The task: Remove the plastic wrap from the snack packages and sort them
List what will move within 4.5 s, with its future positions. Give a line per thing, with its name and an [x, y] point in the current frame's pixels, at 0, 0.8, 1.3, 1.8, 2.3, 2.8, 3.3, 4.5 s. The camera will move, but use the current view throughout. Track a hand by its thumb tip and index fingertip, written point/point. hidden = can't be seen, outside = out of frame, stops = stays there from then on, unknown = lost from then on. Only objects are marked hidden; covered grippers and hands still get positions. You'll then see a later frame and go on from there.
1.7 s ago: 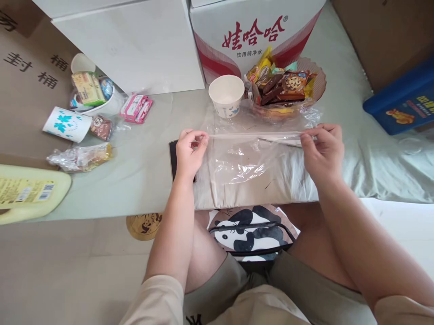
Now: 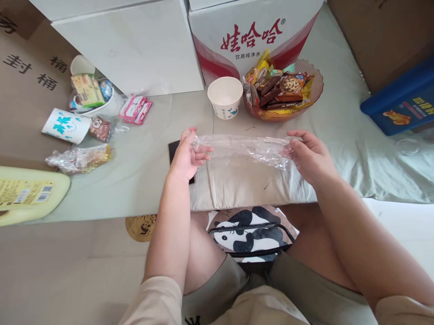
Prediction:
clear plastic wrap sheet: [245, 150] [250, 141] [247, 141] [242, 148] [240, 166] [227, 160] [232, 178] [245, 164]
left hand: [198, 130]/[199, 132] [213, 154]/[206, 140] [203, 141]/[205, 137] [207, 157]/[208, 131] [233, 178]/[246, 152] [205, 152]/[207, 128] [203, 142]/[212, 120] [237, 160]/[240, 157]
right hand: [286, 141]/[288, 136] [291, 140]/[301, 136] [290, 145]/[298, 135] [286, 147]/[288, 136] [261, 155]/[253, 128] [246, 189]/[238, 185] [242, 195]/[255, 193] [258, 154]/[257, 155]

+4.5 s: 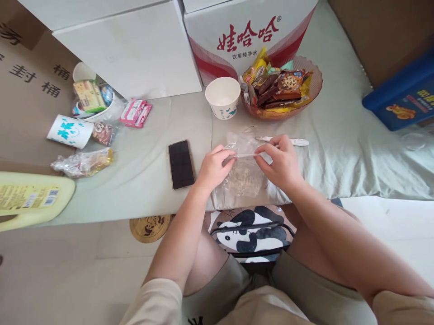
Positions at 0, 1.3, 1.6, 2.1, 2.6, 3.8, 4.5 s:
clear plastic wrap sheet: [244, 164] [250, 149] [247, 150] [255, 135] [253, 149] [255, 153] [254, 137]
left hand: [236, 160]/[239, 158] [229, 146]/[225, 146] [233, 148]/[229, 148] [233, 145]/[225, 144] [254, 150]/[257, 158] [249, 161]/[248, 161] [247, 152]/[243, 149]
right hand: [257, 154]/[256, 154] [270, 141]/[270, 141] [263, 142]/[271, 143] [268, 145]/[272, 146] [259, 146]/[265, 146] [248, 167]/[246, 150] [253, 148]/[256, 152]

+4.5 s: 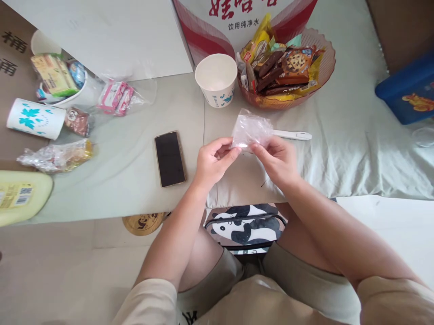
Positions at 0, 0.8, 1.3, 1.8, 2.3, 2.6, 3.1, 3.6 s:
clear plastic wrap sheet: [252, 131] [262, 138] [202, 54] hidden hidden hidden hidden hidden
pink snack packets: [116, 97] [116, 97] [116, 97] [116, 97] [116, 97] [116, 97] [147, 116] [168, 119]
clear plastic wrap sheet: [125, 93] [125, 93] [125, 93] [125, 93] [125, 93] [133, 105] [152, 112] [163, 128]
left hand: [242, 149]/[238, 144] [225, 153]/[228, 136] [222, 153]/[229, 152] [218, 157]/[228, 157] [216, 167]/[219, 170] [210, 171]/[214, 175] [209, 172]/[208, 179] [173, 144]/[177, 151]
right hand: [249, 144]/[253, 148] [263, 139]/[272, 138] [213, 75]/[208, 66] unknown

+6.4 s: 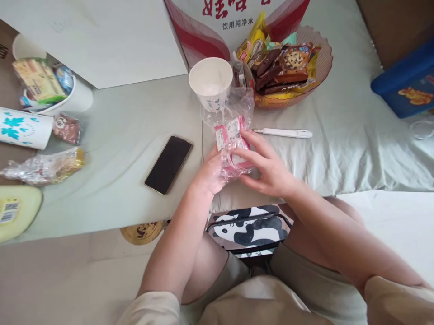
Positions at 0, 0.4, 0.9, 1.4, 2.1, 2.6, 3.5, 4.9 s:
pink snack packets: [233, 144] [222, 144] [219, 148] [232, 144] [233, 142] [251, 165] [238, 142] [241, 143]
clear plastic wrap sheet: [231, 126] [222, 136] [218, 137] [237, 128] [219, 127] [250, 154] [235, 144] [247, 134]
left hand: [238, 142]/[240, 133] [232, 144]/[225, 133] [229, 144]/[221, 135] [247, 172]/[234, 128] [239, 164]/[232, 137] [255, 173]/[250, 140] [244, 155]/[237, 135] [247, 153]/[238, 153]
right hand: [240, 174]/[230, 152] [236, 162]/[229, 161] [229, 168]/[224, 168] [241, 159]/[247, 151] [262, 148]/[254, 127] [258, 142]/[249, 139] [244, 149]/[235, 151] [248, 155]/[240, 153]

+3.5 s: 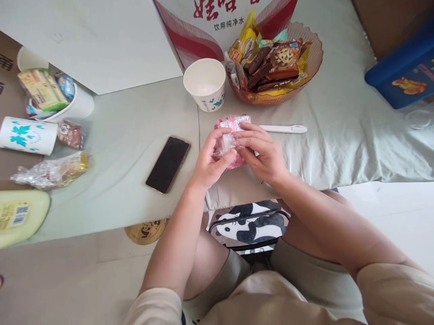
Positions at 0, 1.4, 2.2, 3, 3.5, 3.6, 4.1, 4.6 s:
pink snack packets: [232, 140] [234, 140] [226, 133] [212, 130] [211, 127] [214, 127] [206, 122] [221, 131]
clear plastic wrap sheet: [229, 142] [240, 131] [229, 129] [215, 128] [213, 125] [216, 125] [210, 121] [223, 129]
white utility knife: [280, 129] [280, 129] [280, 129] [270, 130] [244, 148] [237, 151] [233, 156] [271, 128]
left hand: [237, 152]/[231, 133] [241, 150]/[234, 151] [228, 140]/[225, 139] [216, 139]/[207, 137] [216, 139]/[211, 137] [221, 141]/[216, 139] [213, 135]/[204, 134] [225, 139]/[217, 138]
right hand: [238, 147]/[230, 149] [243, 152]/[234, 151] [237, 151]/[222, 143] [277, 137]/[275, 124] [240, 154]/[241, 158] [235, 158]/[238, 163] [234, 167]/[235, 169] [277, 135]/[274, 132]

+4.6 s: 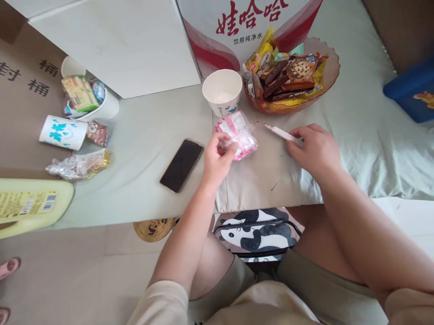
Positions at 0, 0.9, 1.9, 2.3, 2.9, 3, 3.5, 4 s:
pink snack packets: [236, 135] [244, 149] [244, 148] [247, 146] [253, 143] [253, 143] [276, 129] [319, 115]
clear plastic wrap sheet: [238, 135] [250, 150] [244, 146] [246, 153] [242, 142] [242, 143] [229, 143] [234, 145]
white utility knife: [285, 135] [298, 140] [298, 140] [298, 140] [298, 140] [298, 140] hidden hidden
right hand: [290, 142]/[287, 139] [289, 142]/[276, 137] [268, 158]/[263, 161] [261, 161]/[255, 160] [256, 160]/[252, 135] [256, 159]/[252, 135] [270, 143]/[273, 126] [306, 119]/[307, 114]

